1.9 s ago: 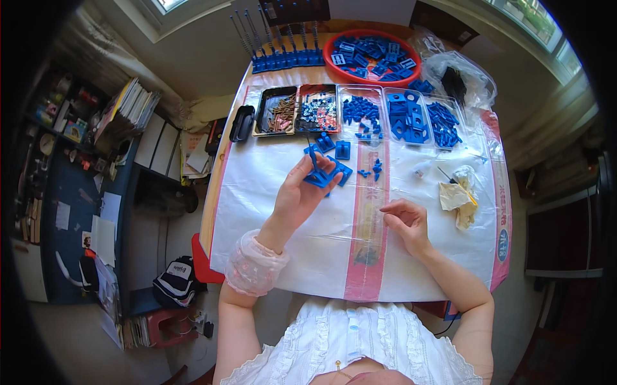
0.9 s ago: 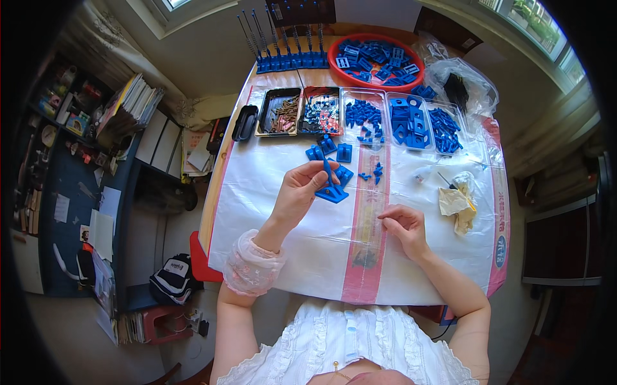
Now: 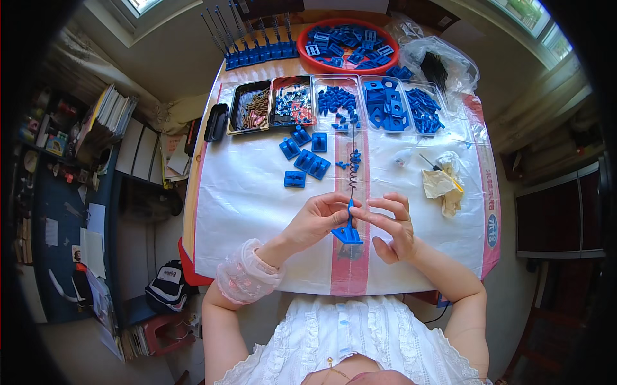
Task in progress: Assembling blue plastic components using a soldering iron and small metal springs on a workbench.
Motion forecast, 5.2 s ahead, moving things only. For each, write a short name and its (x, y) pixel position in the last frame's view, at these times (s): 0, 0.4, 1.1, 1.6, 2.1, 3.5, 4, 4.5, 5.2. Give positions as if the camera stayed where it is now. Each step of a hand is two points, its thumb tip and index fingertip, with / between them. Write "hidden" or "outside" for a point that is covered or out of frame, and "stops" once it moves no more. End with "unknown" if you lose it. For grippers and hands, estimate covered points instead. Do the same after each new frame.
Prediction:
left hand: (345, 211)/(357, 201) (347, 213)/(356, 202) (351, 214)/(358, 204) (353, 218)/(361, 208) stops
right hand: (374, 233)/(371, 217) (370, 235)/(371, 217) (371, 229)/(376, 218) (365, 218)/(373, 212) (363, 222)/(369, 213) (364, 222)/(369, 211) (365, 220)/(370, 209) (366, 220)/(370, 209) (368, 214)/(375, 201)

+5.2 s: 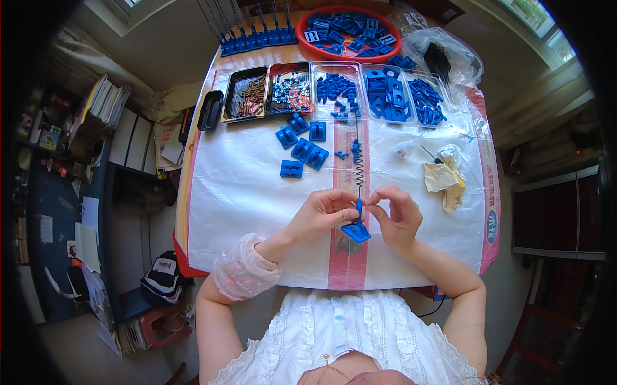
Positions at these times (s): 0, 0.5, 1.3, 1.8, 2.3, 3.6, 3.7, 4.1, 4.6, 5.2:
left hand: (355, 212)/(361, 204) (352, 210)/(356, 197) (351, 210)/(350, 198) (352, 208)/(349, 198) (353, 208)/(352, 196) (354, 209)/(358, 191) (354, 210)/(357, 191) stops
right hand: (368, 207)/(375, 194) (365, 200)/(366, 192) (359, 204)/(356, 202) (360, 203)/(357, 202) (361, 201)/(358, 202) (373, 186)/(372, 195) (377, 183)/(377, 197) (368, 191)/(365, 190) (363, 197)/(361, 193) (382, 182)/(375, 185)

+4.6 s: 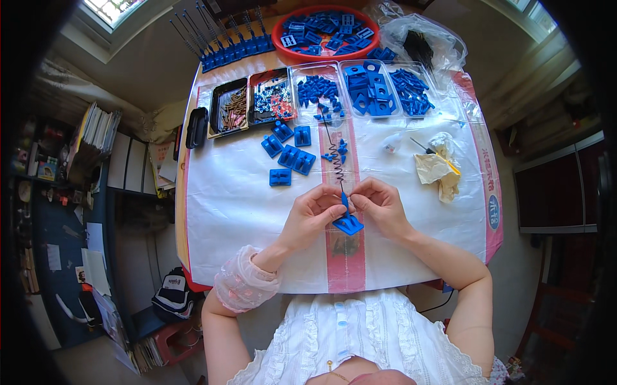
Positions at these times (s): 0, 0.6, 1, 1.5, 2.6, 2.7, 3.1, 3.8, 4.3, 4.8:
right hand: (354, 198)/(351, 195) (371, 181)/(364, 185) (368, 184)/(362, 184) (359, 197)/(357, 192) (363, 184)/(361, 196) (362, 186)/(361, 200) (354, 195)/(353, 194) (351, 206)/(352, 202) (355, 198)/(351, 193) (368, 190)/(364, 188)

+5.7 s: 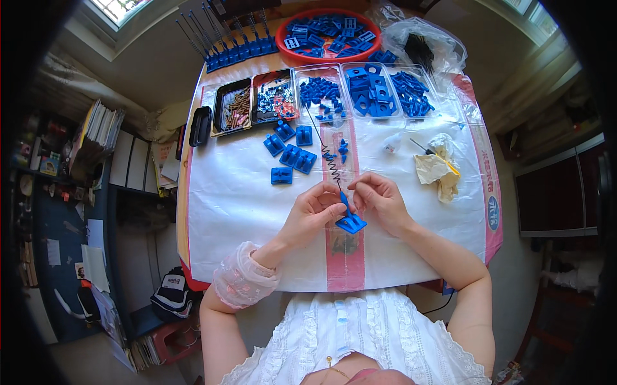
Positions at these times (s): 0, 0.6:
left hand: (343, 206)/(343, 195) (332, 195)/(332, 185)
right hand: (360, 186)/(352, 189) (360, 209)/(356, 192)

